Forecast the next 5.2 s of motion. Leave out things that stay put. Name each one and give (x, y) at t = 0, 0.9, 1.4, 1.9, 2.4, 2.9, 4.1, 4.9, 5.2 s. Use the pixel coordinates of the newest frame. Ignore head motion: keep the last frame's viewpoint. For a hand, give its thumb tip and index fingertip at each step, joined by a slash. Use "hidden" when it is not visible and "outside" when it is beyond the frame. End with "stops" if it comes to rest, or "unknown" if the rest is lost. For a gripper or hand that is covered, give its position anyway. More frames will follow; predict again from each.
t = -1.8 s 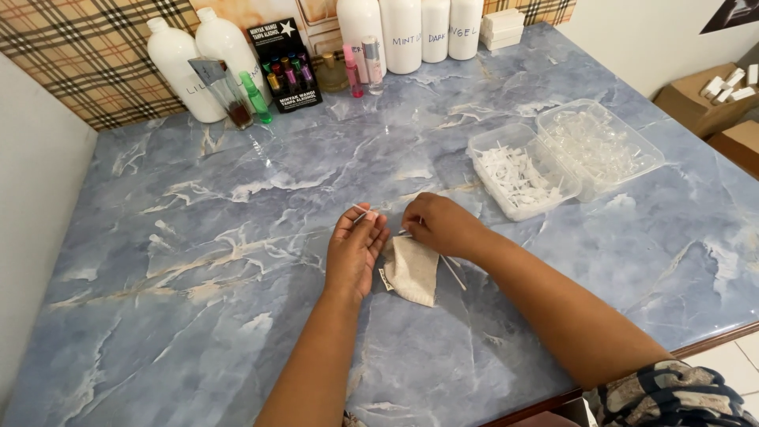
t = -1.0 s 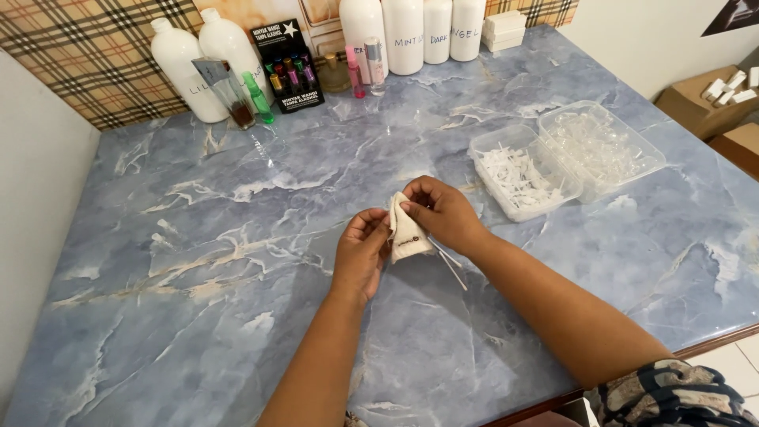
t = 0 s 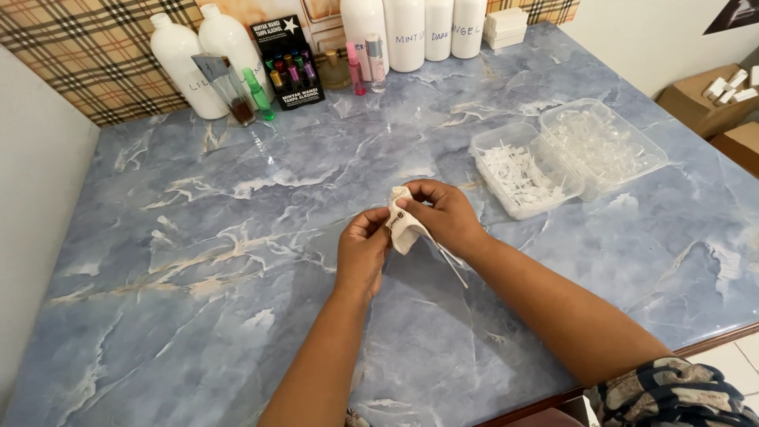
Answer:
beige cloth: (404, 223) (403, 224) (403, 224) (404, 222) (405, 219) (410, 225) (407, 271) stops
small white cap with stem: hidden hidden hidden hidden (383, 202) hidden (381, 213) (401, 196) (405, 197)
left hand: (399, 220)/(394, 209) (392, 216)/(382, 208) (393, 219)/(379, 206) (394, 217)/(379, 206) (380, 209)/(374, 200) (406, 220)/(397, 209) (376, 208)/(371, 203) (382, 214)/(376, 196) (398, 227)/(379, 187)
right hand: (397, 200)/(398, 192) (397, 207)/(397, 200) (398, 205)/(397, 199) (398, 201)/(399, 196) (400, 198)/(400, 189) (399, 201)/(399, 195) (394, 230)/(392, 217) (410, 201)/(412, 194) (413, 201)/(413, 193)

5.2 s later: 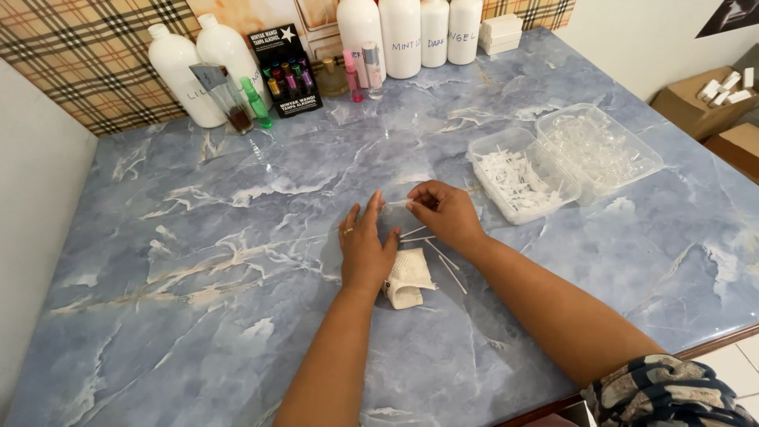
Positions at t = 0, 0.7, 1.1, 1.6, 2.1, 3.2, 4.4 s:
small white cap with stem: (403, 203) (404, 208) (403, 213) (400, 211) (392, 201) (399, 201) (382, 204)
left hand: (396, 233)/(377, 193) (395, 229)/(393, 211) (397, 229)/(398, 210) (398, 228)/(399, 209) (386, 219)/(383, 197) (383, 223)/(376, 202) (393, 225)/(388, 204)
right hand: (411, 207)/(411, 199) (413, 214)/(410, 205) (410, 217)/(406, 208) (406, 216)/(403, 208) (399, 233)/(389, 193) (408, 211)/(406, 194) (397, 220)/(396, 200)

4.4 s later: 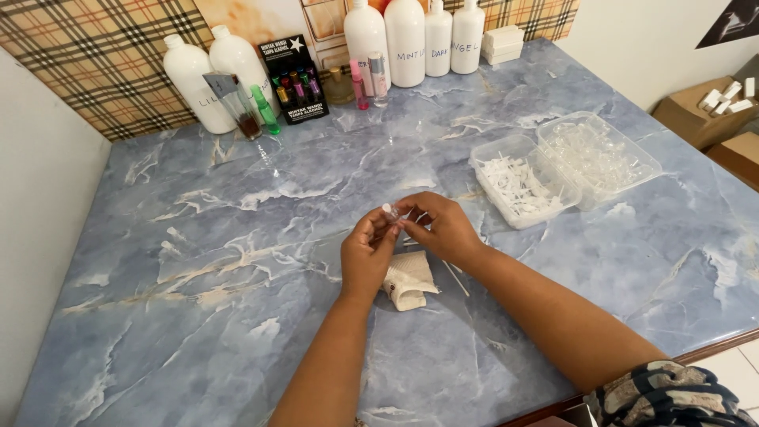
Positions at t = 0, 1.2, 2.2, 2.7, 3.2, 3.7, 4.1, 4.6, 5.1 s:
small white cap with stem: (387, 208) (401, 198) (393, 200) (398, 214) (394, 202) (404, 201) (389, 205) (395, 200) (399, 206)

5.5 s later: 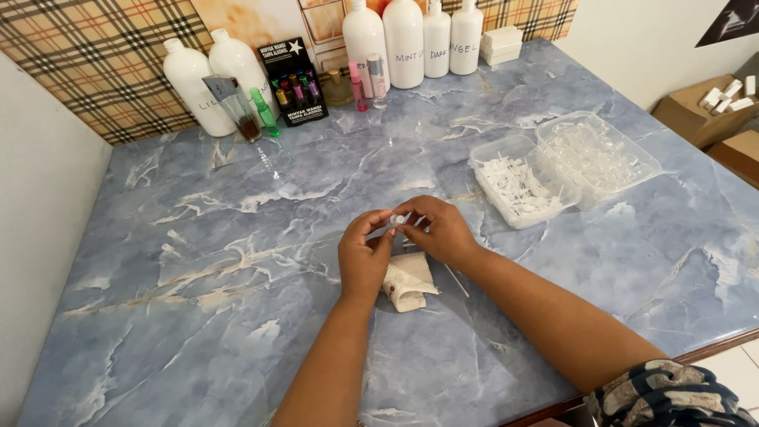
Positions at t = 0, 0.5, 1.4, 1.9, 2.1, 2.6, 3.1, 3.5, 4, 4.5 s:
small white cap with stem: (400, 219) (390, 204) (388, 203) (402, 217) (405, 220) (408, 218) (409, 214) (405, 205) (396, 203) (394, 201)

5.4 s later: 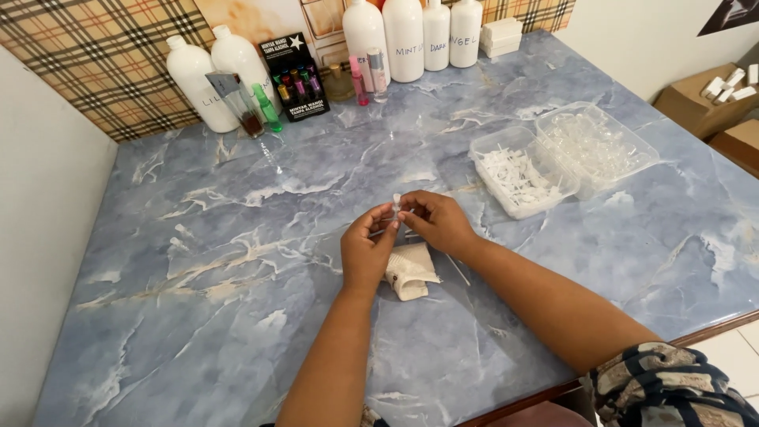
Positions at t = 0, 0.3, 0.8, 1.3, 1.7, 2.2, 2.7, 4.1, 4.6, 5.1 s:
small white cap with stem: (396, 198) (393, 200) (392, 199) (311, 200) (170, 246) (166, 255) (161, 253) (190, 236) stops
small clear vial: (396, 211) (395, 213) (394, 212) (315, 213) (180, 256) (178, 265) (171, 263) (198, 246) stops
left hand: (398, 224)/(390, 204) (399, 225)/(388, 206) (395, 224)/(387, 205) (323, 224)/(315, 202) (193, 265)/(180, 247) (191, 273)/(182, 259) (187, 273)/(179, 254) (271, 217)/(268, 207) (425, 200)/(422, 182) (427, 221)/(425, 202)
right hand: (404, 215)/(401, 205) (402, 213)/(396, 204) (401, 219)/(398, 203) (334, 215)/(330, 201) (203, 258)/(201, 242) (202, 267)/(205, 260) (198, 264)/(204, 260) (278, 220)/(280, 212) (443, 194)/(445, 187) (426, 213)/(424, 207)

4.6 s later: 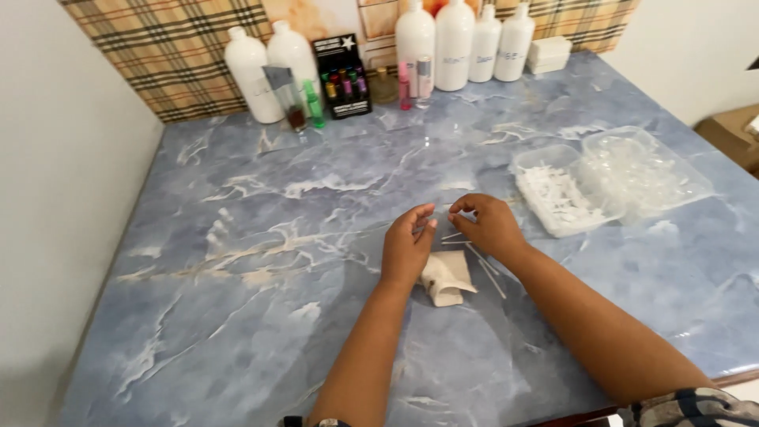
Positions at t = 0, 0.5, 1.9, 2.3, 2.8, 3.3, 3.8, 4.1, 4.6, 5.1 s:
small clear vial: hidden hidden hidden hidden hidden hidden hidden hidden (595, 152) (550, 159)
left hand: (434, 223)/(431, 205) (435, 244)/(434, 224) (436, 255)/(433, 232) (443, 237)/(439, 213) (555, 140)/(558, 112) (580, 178)/(582, 164) (580, 164)/(578, 170) (590, 153)/(591, 141) (590, 152)/(593, 138) (546, 172)/(544, 142)
right hand: (452, 218)/(454, 210) (434, 235)/(432, 230) (432, 241)/(434, 235) (441, 226)/(439, 217) (557, 128)/(556, 119) (609, 157)/(607, 152) (594, 182)/(591, 171) (592, 175)/(590, 166) (601, 166)/(600, 155) (559, 163)/(556, 155)

